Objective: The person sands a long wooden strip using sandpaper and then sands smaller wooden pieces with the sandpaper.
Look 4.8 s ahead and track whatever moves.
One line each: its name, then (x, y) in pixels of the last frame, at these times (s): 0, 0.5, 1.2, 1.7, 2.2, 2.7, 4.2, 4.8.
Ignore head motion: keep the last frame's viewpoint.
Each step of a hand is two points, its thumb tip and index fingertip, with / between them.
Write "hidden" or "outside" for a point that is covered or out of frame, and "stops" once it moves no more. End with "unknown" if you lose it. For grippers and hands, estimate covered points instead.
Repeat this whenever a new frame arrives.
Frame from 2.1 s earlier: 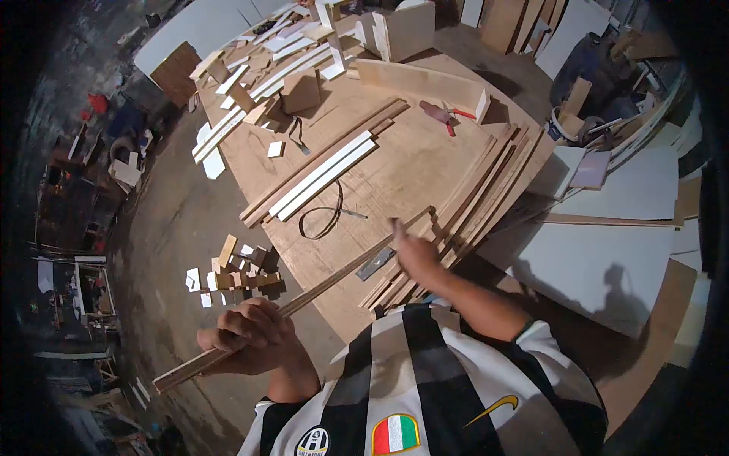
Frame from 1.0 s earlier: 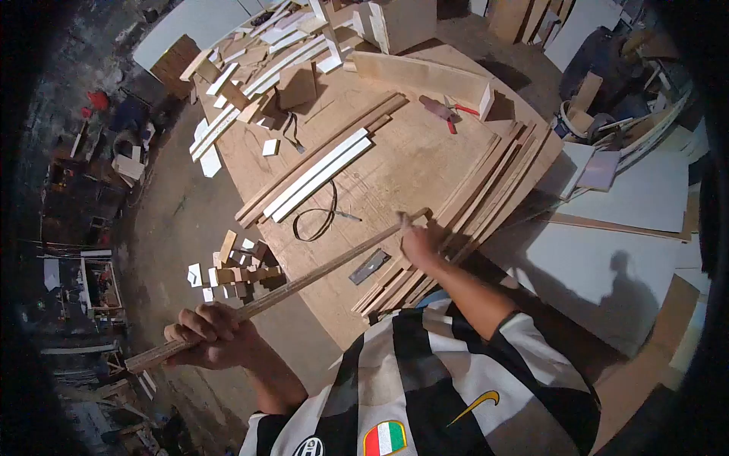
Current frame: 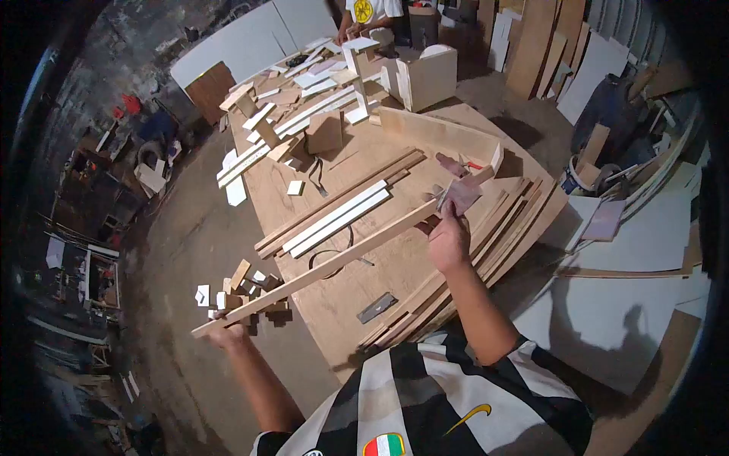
long wooden strip: (347, 255) (432, 181) (379, 159) (348, 156) (311, 144) (290, 174) (306, 172) (329, 169)
folded piece of sandpaper: (460, 196) (519, 106) (383, 131) (400, 206) (385, 213) (383, 217) (389, 216) (390, 188)
left hand: (204, 323)/(212, 315) (331, 277)/(339, 279) (384, 195)/(388, 198) (348, 196)/(356, 194) (292, 172)/(323, 168) (210, 154)/(251, 145) (211, 150)/(268, 132) (341, 225)/(377, 223)
right hand: (451, 201)/(436, 191) (497, 110)/(482, 99) (382, 145)/(362, 129) (389, 216)/(388, 205) (373, 222)/(370, 220) (376, 222)/(371, 217) (381, 228)/(377, 227) (392, 215)/(391, 196)

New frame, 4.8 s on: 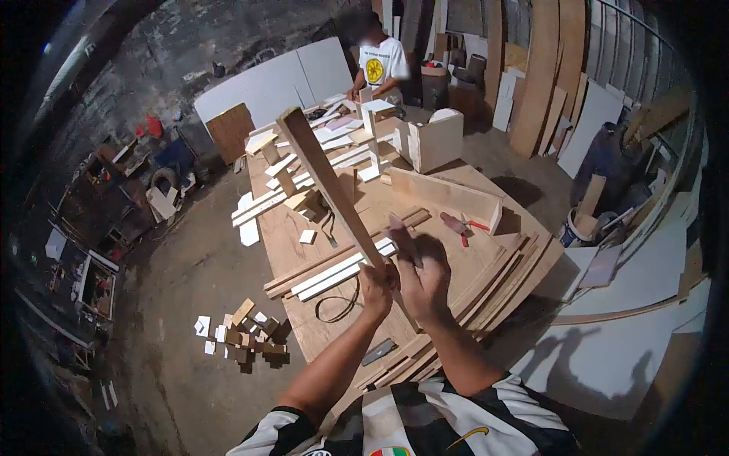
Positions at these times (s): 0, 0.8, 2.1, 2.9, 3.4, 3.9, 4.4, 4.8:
long wooden strip: (351, 219) (354, 249) (318, 310) (328, 321) (331, 322) (327, 322) (330, 327) (324, 336)
folded piece of sandpaper: (402, 236) (376, 266) (360, 319) (395, 327) (379, 325) (411, 330) (375, 326) (376, 330)
left hand: (358, 266)/(388, 268) (268, 192)/(323, 198) (201, 307)/(247, 295) (194, 318)/(237, 305) (195, 325)/(235, 315) (193, 326)/(228, 313) (197, 335)/(235, 320) (195, 350)/(236, 337)
right hand: (403, 258)/(402, 242) (384, 287)/(378, 263) (364, 340)/(359, 329) (391, 335)/(387, 322) (382, 338)/(377, 326) (405, 330)/(404, 326) (376, 334)/(370, 325) (373, 341)/(368, 329)

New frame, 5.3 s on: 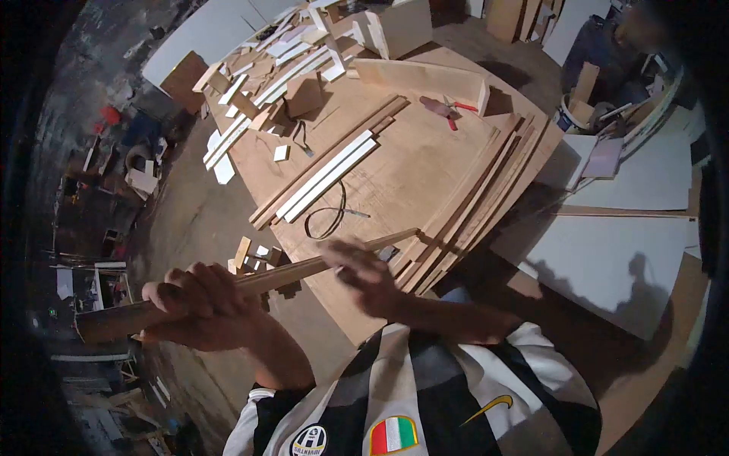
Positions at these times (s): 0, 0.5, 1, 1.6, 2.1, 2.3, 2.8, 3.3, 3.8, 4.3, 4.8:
long wooden strip: (285, 275) (286, 260) (284, 249) (283, 249) (285, 253) (288, 254) (290, 257) (282, 264) (277, 250) (276, 247) (270, 234)
folded piece of sandpaper: (336, 251) (370, 237) (400, 229) (406, 228) (388, 230) (397, 231) (399, 230) (378, 236) (343, 220) (379, 213) (376, 212)
left hand: (143, 338)/(174, 306) (135, 313)/(162, 279) (131, 295)/(157, 261) (131, 292)/(159, 268) (133, 292)/(158, 269) (135, 295)/(161, 273) (136, 301)/(162, 282) (131, 309)/(152, 289) (140, 315)/(157, 288) (138, 317)/(159, 285) (134, 292)/(152, 262)
right hand: (340, 271)/(328, 253) (373, 248)/(365, 235) (395, 234)/(395, 227) (398, 229)/(397, 221) (393, 235)/(388, 226) (390, 234)/(391, 229) (395, 231)/(395, 229) (370, 239)/(370, 232) (349, 229)/(341, 217) (378, 219)/(375, 209) (375, 221)/(370, 209)

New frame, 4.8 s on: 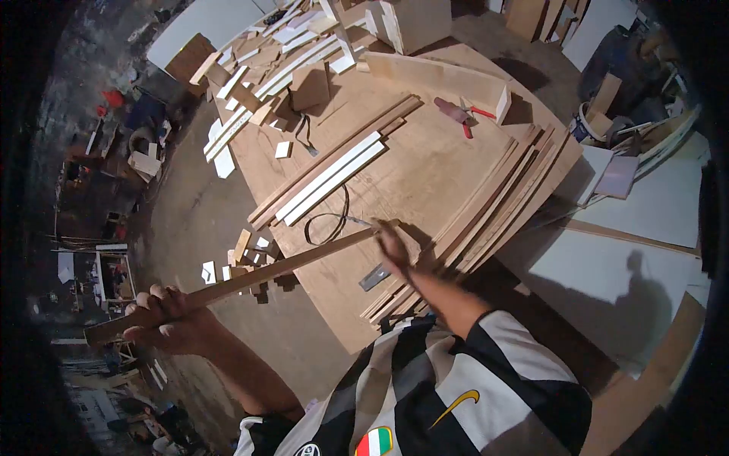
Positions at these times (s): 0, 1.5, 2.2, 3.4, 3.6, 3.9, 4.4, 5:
folded piece of sandpaper: (379, 226) (388, 221) (396, 219) (335, 242) (373, 229) (384, 224) (368, 226) (389, 221)
left hand: (128, 339)/(141, 311) (136, 343)/(158, 318) (137, 337)/(155, 309) (137, 346)/(160, 318) (142, 355)/(160, 324) (139, 350)/(159, 319) (139, 346)/(158, 313) (135, 341)/(155, 314)
right hand: (378, 236)/(374, 223) (384, 226)/(385, 218) (389, 226)/(388, 216) (342, 263)/(338, 242) (371, 238)/(368, 223) (381, 233)/(379, 220) (370, 236)/(368, 222) (384, 225)/(385, 218)

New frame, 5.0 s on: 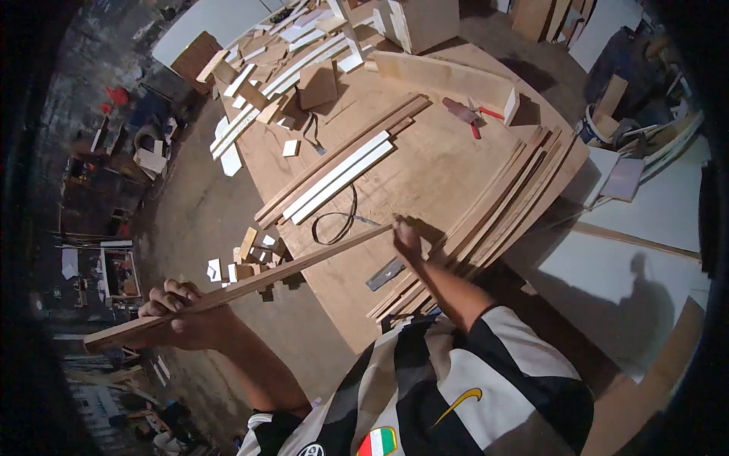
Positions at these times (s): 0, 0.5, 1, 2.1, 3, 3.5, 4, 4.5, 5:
long wooden strip: (271, 276) (276, 270) (278, 277) (269, 293) (276, 288) (276, 282) (269, 283) (260, 308) (261, 325)
folded piece of sandpaper: (398, 221) (376, 224) (390, 219) (360, 238) (393, 222) (393, 221) (380, 225) (315, 258) (350, 252)
left hand: (142, 342)/(164, 315) (145, 324)/(157, 302) (153, 340)/(163, 314) (162, 350)/(178, 329) (163, 354)/(172, 327) (161, 352)/(170, 323) (151, 357)/(172, 329) (164, 368)/(178, 345) (179, 385)/(195, 364)
right hand: (392, 225)/(393, 218) (379, 232)/(376, 219) (386, 225)/(384, 215) (358, 252)/(353, 236) (388, 225)/(384, 213) (387, 219)/(390, 224) (378, 234)/(374, 222) (327, 288)/(316, 263) (355, 272)/(345, 250)

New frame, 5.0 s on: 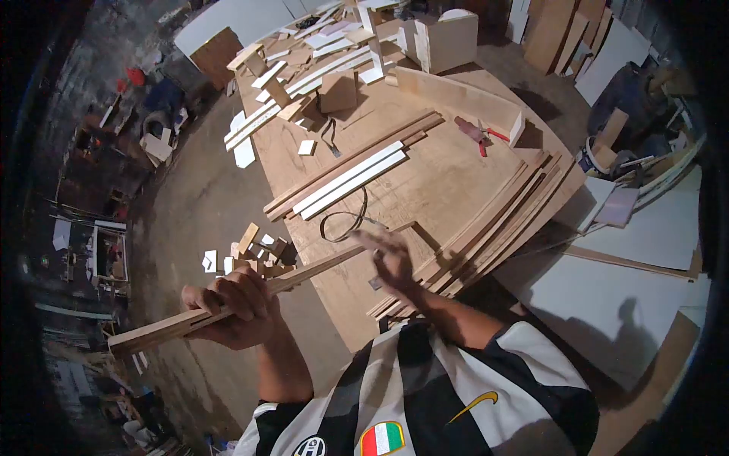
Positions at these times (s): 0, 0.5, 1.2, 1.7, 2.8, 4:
long wooden strip: (296, 276) (313, 263) (312, 254) (304, 252) (311, 235) (311, 233)
folded piece of sandpaper: (368, 237) (396, 227) (380, 223) (377, 221) (408, 219) (413, 216)
left hand: (189, 336)/(216, 311) (182, 328)/(216, 301) (182, 321)/(214, 293) (172, 314)/(203, 284) (164, 291)/(197, 261) (163, 287)/(192, 257)
right hand: (372, 255)/(363, 235) (394, 233)/(389, 223) (382, 240)/(370, 224) (378, 242)/(373, 225) (404, 224)/(401, 216) (413, 217)/(417, 222)

